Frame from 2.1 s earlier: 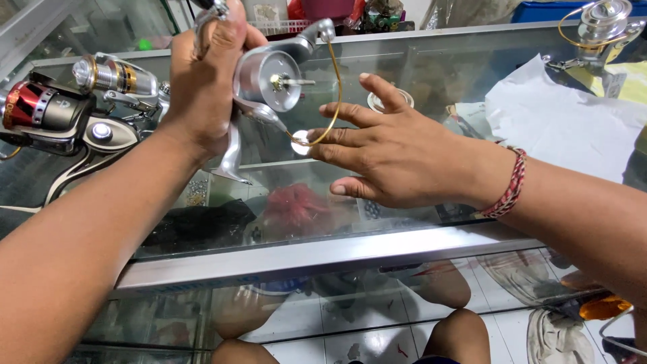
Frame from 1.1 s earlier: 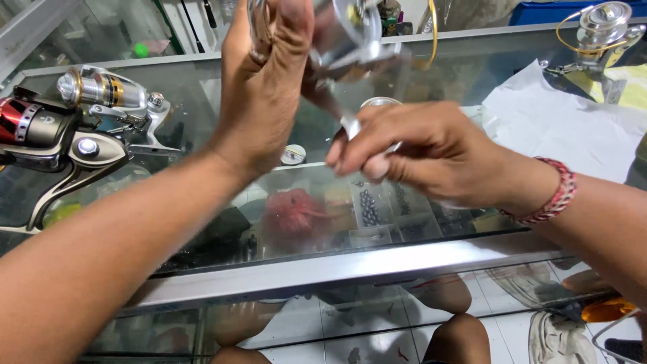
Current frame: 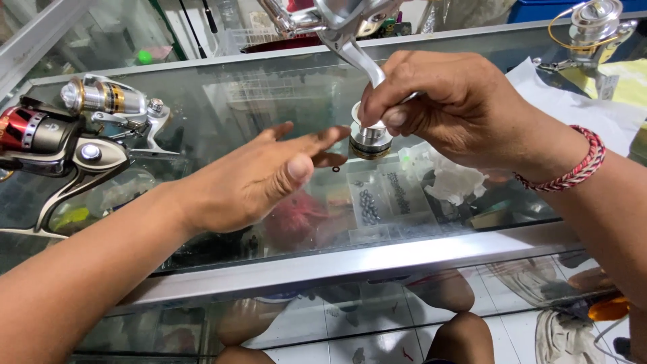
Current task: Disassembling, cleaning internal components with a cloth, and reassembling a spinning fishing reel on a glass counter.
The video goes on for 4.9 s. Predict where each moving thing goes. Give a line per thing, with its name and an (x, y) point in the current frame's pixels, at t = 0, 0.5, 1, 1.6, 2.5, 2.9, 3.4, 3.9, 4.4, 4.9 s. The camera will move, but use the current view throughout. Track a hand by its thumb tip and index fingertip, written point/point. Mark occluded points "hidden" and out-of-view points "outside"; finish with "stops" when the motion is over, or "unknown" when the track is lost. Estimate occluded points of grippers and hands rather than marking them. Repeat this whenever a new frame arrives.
silver spinning reel body with gold bail and black handle: (344, 14) (347, 13) (315, 35) (273, 114) (263, 168) (265, 175) (269, 166) (257, 142) (262, 147) (256, 137)
round silver drag knob: (289, 156) (291, 156) (313, 162) stops
small toothed metal washer: hidden hidden hidden hidden hidden hidden hidden (360, 167) (355, 187) (352, 190)
left hand: (304, 166)/(339, 129) (285, 156)/(298, 149) (295, 136)/(277, 53) (282, 158)/(294, 78) (262, 117)/(264, 155) (274, 125)/(280, 159) (277, 114)/(284, 157) (245, 95)/(256, 137) (250, 94)/(264, 139) (239, 87)/(254, 130)
right hand: (383, 118)/(364, 122) (385, 116)/(368, 122) (350, 164)/(337, 161) (332, 225)/(298, 225) (334, 182)/(315, 158) (306, 182)/(298, 174) (300, 169)/(303, 167) (361, 189)/(347, 168) (361, 199)/(349, 184) (454, 202)/(419, 158)

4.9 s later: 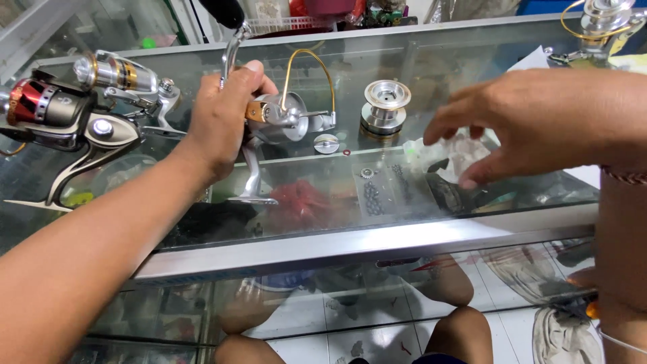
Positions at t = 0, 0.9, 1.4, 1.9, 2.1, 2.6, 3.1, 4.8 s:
silver spinning reel body with gold bail and black handle: (272, 117) (302, 129) (300, 128) (276, 109) (278, 106) (278, 111) (274, 111) (274, 87)
round silver drag knob: (327, 144) (327, 144) (327, 144) (327, 144) (327, 144) (327, 144) hidden (363, 120)
crumpled white tissue: (467, 155) hidden hidden (453, 86) (447, 121) (479, 125) stops
left hand: (257, 65)/(270, 110) (288, 66)/(302, 116) (285, 64)/(299, 115) (250, 50)/(269, 103) (250, 50)/(274, 101) (266, 53)/(259, 106) (266, 54)/(251, 92) unknown
right hand: (467, 187)/(432, 143) (350, 138)/(347, 130) (343, 134)/(342, 134) (441, 97)/(425, 95) (427, 140)/(420, 126) (345, 160)/(311, 142) (332, 175)/(320, 166) (371, 115)/(362, 107)

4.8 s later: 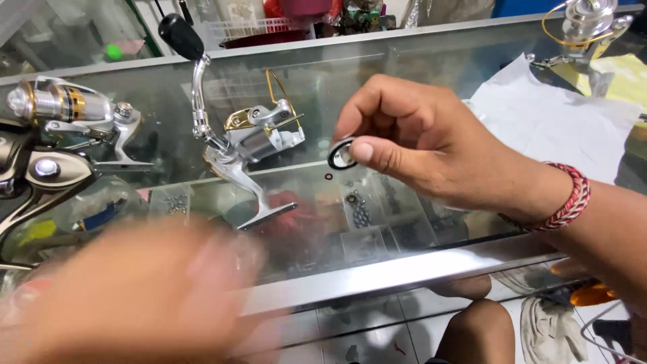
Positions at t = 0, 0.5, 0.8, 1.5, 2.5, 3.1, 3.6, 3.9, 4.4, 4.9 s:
round silver drag knob: (343, 155) (330, 165) (321, 171) (316, 168) (324, 172) (324, 165) (317, 163) (321, 160) (314, 150) (324, 166)
crumpled white tissue: (471, 154) (471, 154) (471, 154) (334, 144) (333, 154) (354, 158) (330, 165) (338, 156) (326, 149) (349, 149)
right hand: (351, 150)/(340, 140) (342, 170)/(347, 159) (360, 170)/(354, 157) (355, 170)/(344, 151) (343, 177)/(339, 150) (356, 164)/(339, 145) (338, 175)/(331, 157) (345, 169)/(337, 154) (343, 177)/(338, 165) (350, 162)/(344, 141)

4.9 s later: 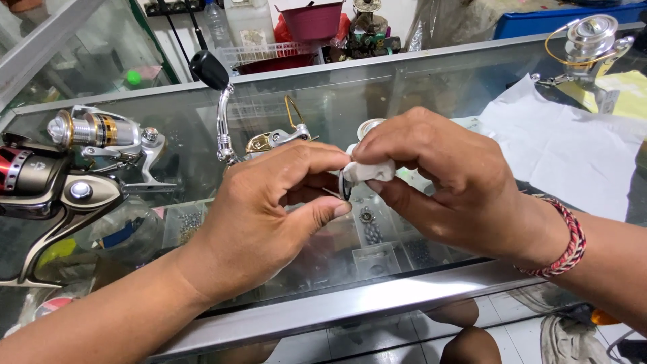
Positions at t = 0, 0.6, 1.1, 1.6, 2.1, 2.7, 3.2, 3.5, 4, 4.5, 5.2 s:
round silver drag knob: (344, 185) (343, 188) (347, 187) (343, 182) (348, 191) (343, 190) (334, 180) (336, 183) (347, 199) stops
crumpled white tissue: (368, 170) (363, 176) (358, 163) (364, 171) (364, 173) (364, 148) (366, 153) (369, 163) (354, 179) (358, 173) (350, 180)
left hand: (347, 203)/(352, 163) (347, 205)/(353, 169) (347, 205)/(353, 166) (347, 210)/(348, 167) (346, 212)/(357, 172) (347, 208)/(358, 176) (338, 198)/(354, 163) (337, 195)/(354, 162) (342, 223)/(358, 158) (349, 218)/(353, 158) (351, 215)/(361, 174)
right hand: (368, 181)/(362, 161) (363, 191)/(355, 176) (369, 186)/(359, 175) (359, 210)/(375, 203) (368, 193)/(369, 183) (383, 161)/(369, 153) (378, 167)/(370, 157) (378, 171)/(371, 162) (363, 193)/(353, 177) (366, 204)/(360, 178) (373, 201)/(358, 175)

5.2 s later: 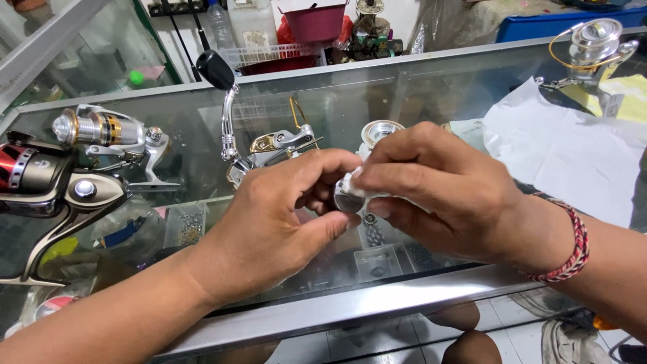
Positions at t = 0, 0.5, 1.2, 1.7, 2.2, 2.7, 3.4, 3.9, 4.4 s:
round silver drag knob: (348, 197) (343, 184) (344, 183) (344, 184) (352, 199) (349, 195) (345, 189) (343, 177) (352, 184)
crumpled white tissue: (353, 182) (415, 99) (394, 138) (379, 168) (364, 190) (360, 188) (361, 192) (408, 186) (440, 182)
left hand: (354, 218)/(364, 176) (351, 210)/(355, 148) (349, 207)/(357, 147) (348, 209)/(360, 148) (350, 226)/(367, 141) (350, 221)/(362, 139) (355, 211)/(355, 175) (347, 200)/(355, 160) (334, 195)/(370, 178)
right hand: (377, 204)/(361, 178) (412, 114)/(414, 99) (396, 143)/(379, 135) (384, 171)/(374, 169) (366, 190)/(373, 186) (366, 210)/(357, 182) (371, 203)/(362, 179) (402, 188)/(395, 180) (427, 200)/(416, 195)

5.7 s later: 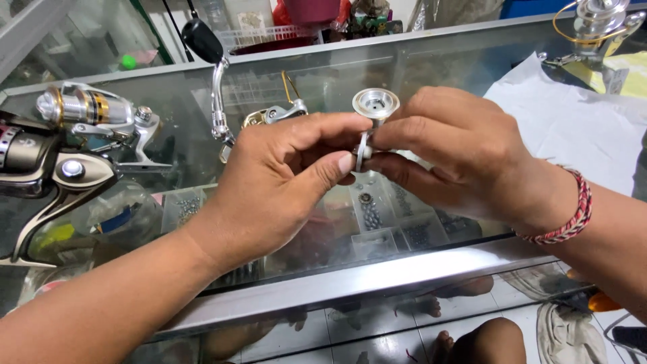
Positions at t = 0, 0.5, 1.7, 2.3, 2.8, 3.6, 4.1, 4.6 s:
round silver drag knob: (361, 152) (363, 161) (349, 146) (376, 183) (398, 214) (370, 189) (353, 189) (360, 182)
crumpled white tissue: hidden hidden (424, 109) (429, 129) (433, 146) (401, 136) (363, 172) (366, 162)
left hand: (354, 160)/(373, 125) (357, 165)/(368, 167) (341, 158)/(357, 128) (347, 211)/(361, 208) (373, 212)/(378, 205) (370, 204)/(365, 190) (361, 202)/(368, 200) (359, 203)/(381, 173)
right hand: (364, 160)/(376, 142) (366, 165)/(382, 151) (408, 124)/(404, 105) (372, 235)/(370, 238) (417, 143)/(400, 150) (394, 156)/(397, 138) (387, 184)/(366, 173) (386, 179)/(368, 161)

